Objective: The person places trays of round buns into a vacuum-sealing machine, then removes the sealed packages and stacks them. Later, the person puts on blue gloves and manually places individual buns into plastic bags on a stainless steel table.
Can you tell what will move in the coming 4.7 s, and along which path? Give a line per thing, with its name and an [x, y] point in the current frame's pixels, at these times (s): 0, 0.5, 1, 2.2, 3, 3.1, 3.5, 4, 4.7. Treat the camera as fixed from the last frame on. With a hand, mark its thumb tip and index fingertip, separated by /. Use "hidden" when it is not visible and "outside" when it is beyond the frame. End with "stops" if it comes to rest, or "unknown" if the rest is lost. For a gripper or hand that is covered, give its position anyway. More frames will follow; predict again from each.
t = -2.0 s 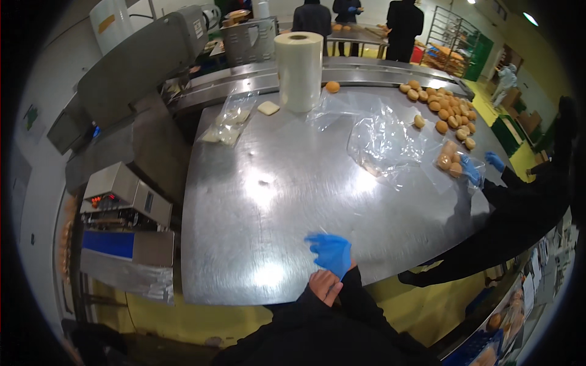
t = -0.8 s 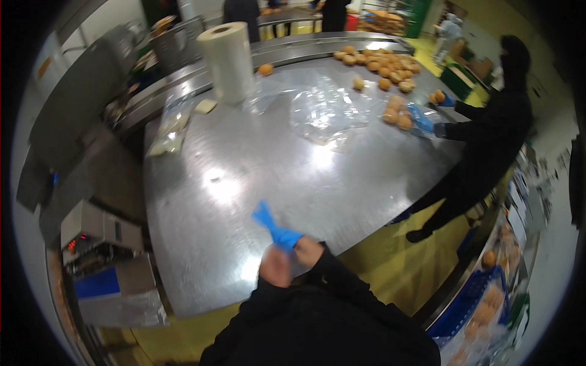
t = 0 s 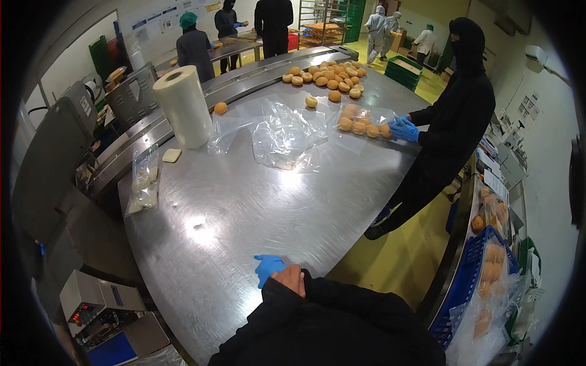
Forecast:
clear plastic bag: hidden hidden hidden hidden hidden hidden hidden [330, 156] [336, 188]
left hand: [303, 274]/[297, 275] [314, 269]/[310, 269] [315, 265]/[309, 262] [326, 280]/[321, 277] [400, 257]/[399, 254] [403, 250]/[401, 250] [354, 236]/[346, 231] [348, 239]/[337, 231] [354, 230]/[346, 214]
right hand: [258, 279]/[252, 273] [268, 265]/[271, 258] [278, 235]/[258, 235] [328, 224]/[307, 217] [405, 199]/[395, 189] [403, 197]/[393, 188] [333, 205]/[333, 202] [347, 154]/[356, 147] [337, 223]/[336, 225]

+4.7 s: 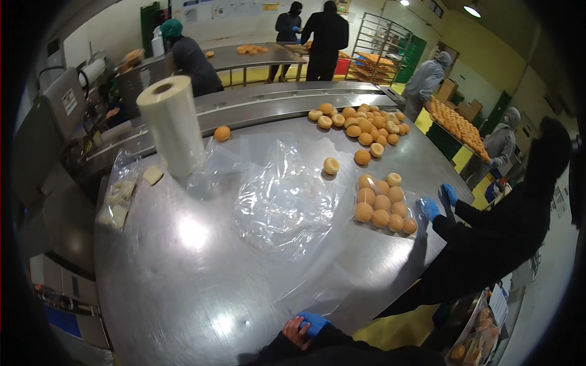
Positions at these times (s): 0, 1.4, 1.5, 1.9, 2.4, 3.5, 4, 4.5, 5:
clear plastic bag: [316, 282] [317, 266] [316, 267] [316, 267] [314, 271] [312, 274] [312, 278] stops
round golden bun: [331, 166] [331, 166] [331, 166] [331, 166] [331, 166] [331, 166] [323, 175] [327, 187] [332, 192]
round golden bun: [363, 157] [363, 157] [363, 157] [363, 157] [363, 157] [363, 157] [363, 157] [347, 190] [348, 192]
left hand: [313, 339]/[309, 324] [322, 309]/[318, 309] [321, 309]/[317, 309] [325, 309]/[320, 309] [320, 310]/[314, 311] [327, 314]/[322, 313] [329, 317]/[325, 315] [328, 315]/[324, 314] [324, 315]/[321, 314]
right hand: [299, 323]/[298, 321] [320, 280]/[317, 283] [320, 281]/[317, 283] [320, 282]/[317, 284] [319, 283]/[316, 285] [330, 189]/[338, 172] [321, 179]/[325, 163] [322, 187]/[333, 174] [325, 201]/[337, 187]

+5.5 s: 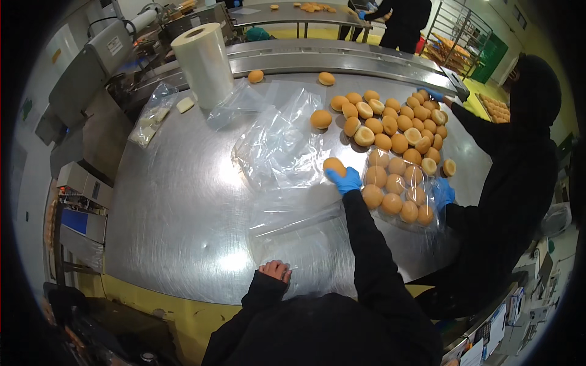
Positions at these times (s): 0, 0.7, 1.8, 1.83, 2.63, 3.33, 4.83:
clear plastic bag: [295, 245] [295, 238] [312, 240] [315, 239] [295, 196] [285, 213] [282, 215]
round golden bun: [334, 168] [333, 220] [288, 234] [294, 220] [263, 179] stops
round golden bun: [367, 169] [384, 202] hidden hidden [287, 170] stops
round golden bun: [363, 136] [363, 136] [363, 136] [363, 136] [363, 136] [357, 143] [318, 141]
round golden bun: [383, 142] [383, 142] [383, 142] [383, 142] [383, 142] [381, 140] [353, 137]
left hand: [287, 273]/[284, 268] [300, 269]/[295, 265] [344, 269]/[338, 270] [347, 272]/[341, 272] [307, 253]/[304, 255] [308, 274]/[303, 274] [308, 274]/[306, 272]
right hand: [333, 173]/[338, 169] [396, 205]/[351, 185] [291, 242]/[297, 214] [290, 236]/[296, 206] [289, 225]/[284, 212] [354, 139]/[364, 130] [313, 146]/[330, 136]

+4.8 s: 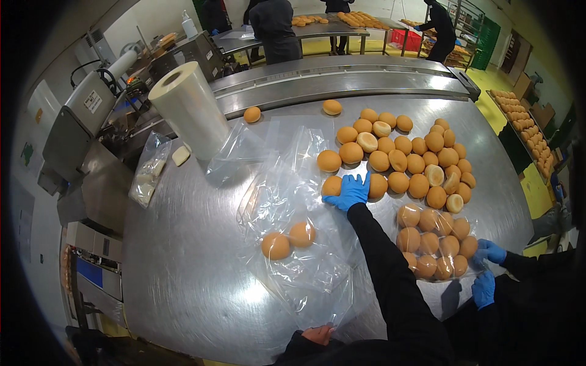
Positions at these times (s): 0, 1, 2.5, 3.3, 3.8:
clear plastic bag: [302, 273] [306, 270] [308, 299] [306, 290] [300, 290]
round golden bun: [334, 188] [346, 181] [287, 292] [281, 289] [281, 289]
round golden bun: [375, 186] [374, 179] hidden [303, 271] [303, 271]
left hand: [333, 331]/[331, 328] [333, 329]/[331, 327] [340, 350]/[337, 345] [328, 339]/[324, 337] [326, 341]/[319, 340]
right hand: [329, 197]/[347, 180] [341, 187]/[362, 170] [295, 304]/[300, 287] [362, 285]/[360, 275] [390, 185]/[413, 172]

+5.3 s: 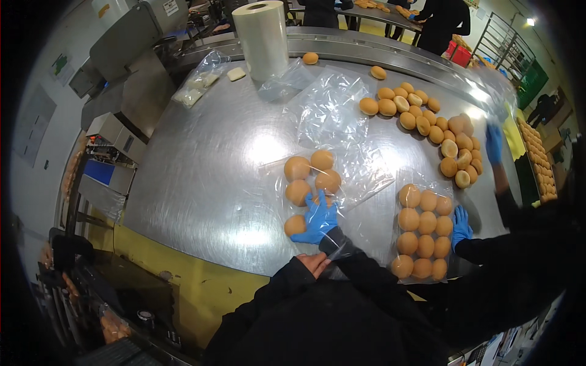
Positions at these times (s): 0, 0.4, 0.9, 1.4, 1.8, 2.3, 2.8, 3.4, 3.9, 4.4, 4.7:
clear plastic bag: [311, 206] [308, 203] [303, 204] [301, 202] [303, 204] [306, 204] [303, 211] [297, 200] [295, 204] [286, 214] [289, 210]
round golden bun: [299, 192] [286, 194] [265, 176] stops
round golden bun: [328, 182] [324, 181] [317, 171] stops
round golden bun: [296, 227] [293, 226] [292, 224] [280, 201] [275, 198] stops
round golden bun: [323, 201] [319, 202] [315, 202] [307, 196] [301, 191] [300, 186] [300, 194] [295, 184] stops
round golden bun: [407, 121] [407, 121] [407, 121] [407, 121] [407, 121] [407, 121] [407, 121] [407, 121] [407, 121] [391, 138] [385, 144]
round golden bun: [422, 125] [422, 125] [422, 125] [422, 125] [422, 125] [422, 125] [422, 125] [422, 125] [422, 125] [416, 132] [413, 133]
left hand: [330, 262]/[323, 262] [325, 261]/[318, 263] [324, 263]/[317, 265] [323, 263]/[313, 263] [316, 269]/[314, 268] [321, 269]/[319, 270] [326, 274]/[324, 274] [311, 261]/[309, 261] [321, 264]/[318, 258] [308, 276]/[308, 270] [312, 270]/[313, 263]
right hand: [298, 234]/[309, 209] [289, 219]/[297, 210] [289, 227]/[297, 214] [292, 214]/[298, 188] [303, 205]/[308, 175] [296, 201]/[301, 182] [282, 209]/[288, 204] [305, 241]/[311, 241] [403, 128]/[419, 124] [391, 139]/[406, 127] [405, 136]/[423, 124]

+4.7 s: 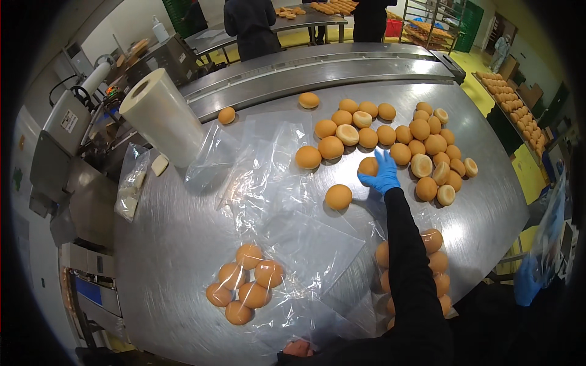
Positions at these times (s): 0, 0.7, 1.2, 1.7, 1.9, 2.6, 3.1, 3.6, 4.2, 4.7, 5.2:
clear plastic bag: [266, 302] [267, 301] [270, 305] [263, 322] [266, 318] [274, 302] [273, 304] [275, 300] [276, 301] [273, 312] [271, 312]
round golden bun: [339, 197] [328, 193] [340, 254] [304, 338] [286, 337] [275, 317] stops
round golden bun: [369, 167] [354, 181] [377, 228] [342, 260] [329, 270] [292, 296] stops
round golden bun: [426, 188] [426, 188] [426, 188] [426, 188] [426, 188] [426, 188] [426, 188] [407, 185] [395, 197] outside [299, 330]
round golden bun: [446, 195] [446, 195] [446, 195] [446, 195] [446, 195] [446, 195] [436, 190] [423, 184] [399, 173] [365, 239] [318, 307]
left hand: [311, 349]/[309, 342] [314, 348]/[309, 340] [312, 343]/[306, 344] [294, 358]/[287, 360] [307, 361]/[299, 363] [316, 348]/[313, 345] [319, 350]/[313, 347] [318, 350]/[312, 348] [319, 349]/[313, 348] [303, 354]/[296, 355] [318, 359]/[314, 357]
right hand: [360, 179]/[377, 151] [327, 206]/[340, 182] [401, 222]/[349, 224] [314, 351]/[304, 331] [289, 331]/[285, 314] [405, 221]/[419, 210] [458, 185]/[454, 187] [418, 177]/[430, 181] [408, 171]/[395, 174] [328, 365]/[321, 347] [312, 330]/[304, 314]

